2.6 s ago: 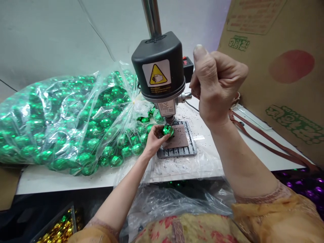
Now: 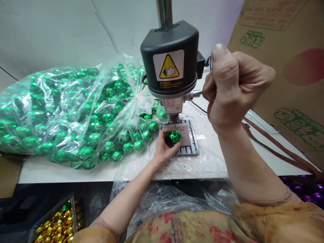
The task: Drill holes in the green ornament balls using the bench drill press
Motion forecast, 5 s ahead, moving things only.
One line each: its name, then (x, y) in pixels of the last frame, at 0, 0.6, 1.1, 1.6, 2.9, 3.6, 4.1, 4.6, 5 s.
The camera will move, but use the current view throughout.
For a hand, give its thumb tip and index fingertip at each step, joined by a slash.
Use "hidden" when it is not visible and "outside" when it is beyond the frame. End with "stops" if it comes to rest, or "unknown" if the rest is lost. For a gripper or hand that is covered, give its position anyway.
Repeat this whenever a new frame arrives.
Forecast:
drill press feed lever: (201, 92) (199, 92) (200, 91) (202, 93) (202, 94) (201, 99) (202, 99) (202, 91) (201, 91)
green ornament ball: (175, 138) (162, 195) hidden hidden hidden hidden hidden hidden hidden
green ornament ball: hidden (162, 113) (163, 113) (166, 130) (176, 131) (176, 132) (176, 131) (176, 162) (176, 162)
left hand: (180, 143)/(172, 133) (159, 116)/(159, 115) (168, 119)/(166, 111) (162, 125)/(160, 123) (180, 136)/(174, 126) (181, 136)/(174, 126) (180, 136)/(174, 125) (164, 147)/(164, 141) (156, 113)/(152, 114)
right hand: (215, 42)/(206, 92) (217, 45)/(209, 94) (219, 44)/(209, 94) (222, 49)/(207, 94) (219, 78)/(208, 112) (210, 102)/(210, 124) (207, 104)/(209, 125) (216, 44)/(208, 92) (218, 47)/(209, 93)

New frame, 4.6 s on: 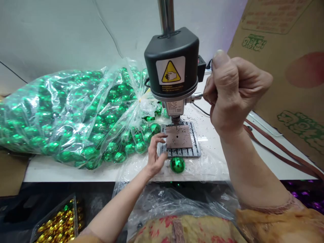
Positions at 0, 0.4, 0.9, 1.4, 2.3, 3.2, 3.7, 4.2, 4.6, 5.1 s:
drill press feed lever: (202, 95) (202, 96) (204, 95) (207, 95) (206, 95) (202, 101) (202, 103) (203, 98) (204, 93) (204, 93)
green ornament ball: hidden hidden (161, 124) (171, 130) (178, 134) (177, 133) (177, 133) (178, 133) (183, 165) hidden
left hand: (166, 149)/(165, 143) (158, 116)/(154, 116) (158, 121)/(160, 115) (171, 130)/(170, 122) (182, 137)/(176, 128) (182, 137)/(176, 128) (182, 137)/(176, 128) (182, 137)/(176, 129) (185, 168)/(183, 154) (164, 116)/(167, 113)
right hand: (215, 54)/(209, 96) (217, 55)/(209, 97) (217, 56)/(207, 97) (221, 55)/(211, 98) (218, 58)/(211, 99) (210, 104)/(211, 127) (204, 110)/(210, 130) (213, 84)/(207, 113) (215, 39)/(207, 85) (235, 34)/(206, 86)

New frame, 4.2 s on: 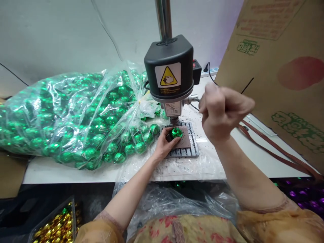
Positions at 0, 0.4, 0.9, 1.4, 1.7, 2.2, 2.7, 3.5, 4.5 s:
green ornament ball: (177, 134) (181, 164) hidden hidden hidden hidden hidden hidden hidden
green ornament ball: hidden hidden hidden hidden (160, 120) (168, 130) (174, 130) (176, 134) (176, 134)
left hand: (180, 137)/(174, 129) (184, 167)/(181, 154) (163, 117)/(166, 114) (169, 115)/(170, 112) (162, 118)/(161, 114) (170, 131)/(166, 124) (177, 135)/(172, 125) (181, 139)/(174, 129) (181, 139)/(175, 129)
right hand: (206, 87)/(202, 113) (204, 50)/(201, 88) (220, 46)/(200, 89) (214, 43)/(201, 88) (223, 40)/(201, 87) (219, 40)/(202, 88) (211, 50)/(202, 88) (211, 50)/(201, 90) (205, 100)/(204, 123)

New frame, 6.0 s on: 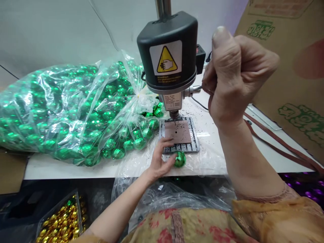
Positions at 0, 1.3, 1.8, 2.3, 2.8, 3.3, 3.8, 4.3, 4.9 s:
drill press feed lever: (202, 87) (204, 86) (205, 85) (203, 89) (202, 93) (202, 96) (201, 84) (199, 87) (203, 87)
green ornament ball: hidden (169, 127) (175, 129) (177, 129) (177, 129) (177, 128) (173, 131) (168, 140) (165, 138)
left hand: (174, 152)/(173, 143) (172, 131)/(167, 119) (179, 134)/(175, 121) (182, 135)/(175, 122) (182, 134)/(175, 123) (182, 135)/(175, 123) (178, 135)/(171, 125) (175, 142)/(165, 135) (173, 141)/(163, 134)
right hand: (221, 31)/(207, 83) (221, 31)/(210, 86) (221, 32)/(210, 86) (219, 63)/(210, 103) (213, 93)/(210, 118) (206, 105)/(209, 125) unknown

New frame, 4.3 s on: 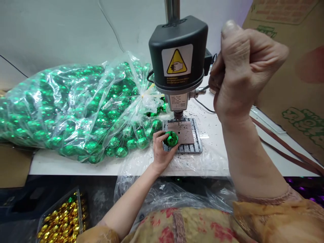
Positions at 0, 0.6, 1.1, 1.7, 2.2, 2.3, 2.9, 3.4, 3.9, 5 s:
drill press feed lever: (207, 87) (210, 87) (212, 85) (212, 86) (207, 94) (207, 95) (209, 87) (207, 86) (208, 85) (214, 84)
green ornament ball: (171, 139) (169, 137) (175, 127) (180, 129) (180, 129) (180, 129) (179, 129) (195, 190) hidden hidden
left hand: (178, 142)/(169, 135) (175, 141)/(166, 133) (178, 130)/(171, 122) (184, 134)/(178, 123) (184, 134)/(179, 124) (185, 134)/(178, 124) (184, 134)/(177, 124) (188, 167)/(185, 152) (157, 116)/(159, 111) (174, 133)/(172, 123)
right hand: outside/(213, 75) (235, 17)/(213, 75) unknown

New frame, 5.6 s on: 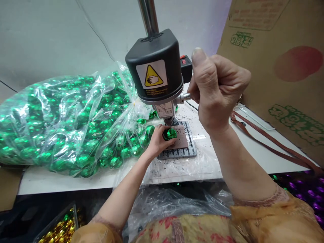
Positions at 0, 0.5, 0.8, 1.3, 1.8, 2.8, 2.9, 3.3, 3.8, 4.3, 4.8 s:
drill press feed lever: (190, 95) (188, 98) (187, 101) (189, 103) (188, 101) (185, 96) (186, 95) (186, 96) (188, 96) (188, 96) (187, 101)
green ornament ball: hidden hidden hidden hidden hidden hidden hidden (159, 129) (167, 135) (173, 134) (173, 135)
right hand: (197, 47)/(192, 92) (197, 71)/(194, 109) (200, 91)/(196, 118) (196, 105)/(199, 127) unknown

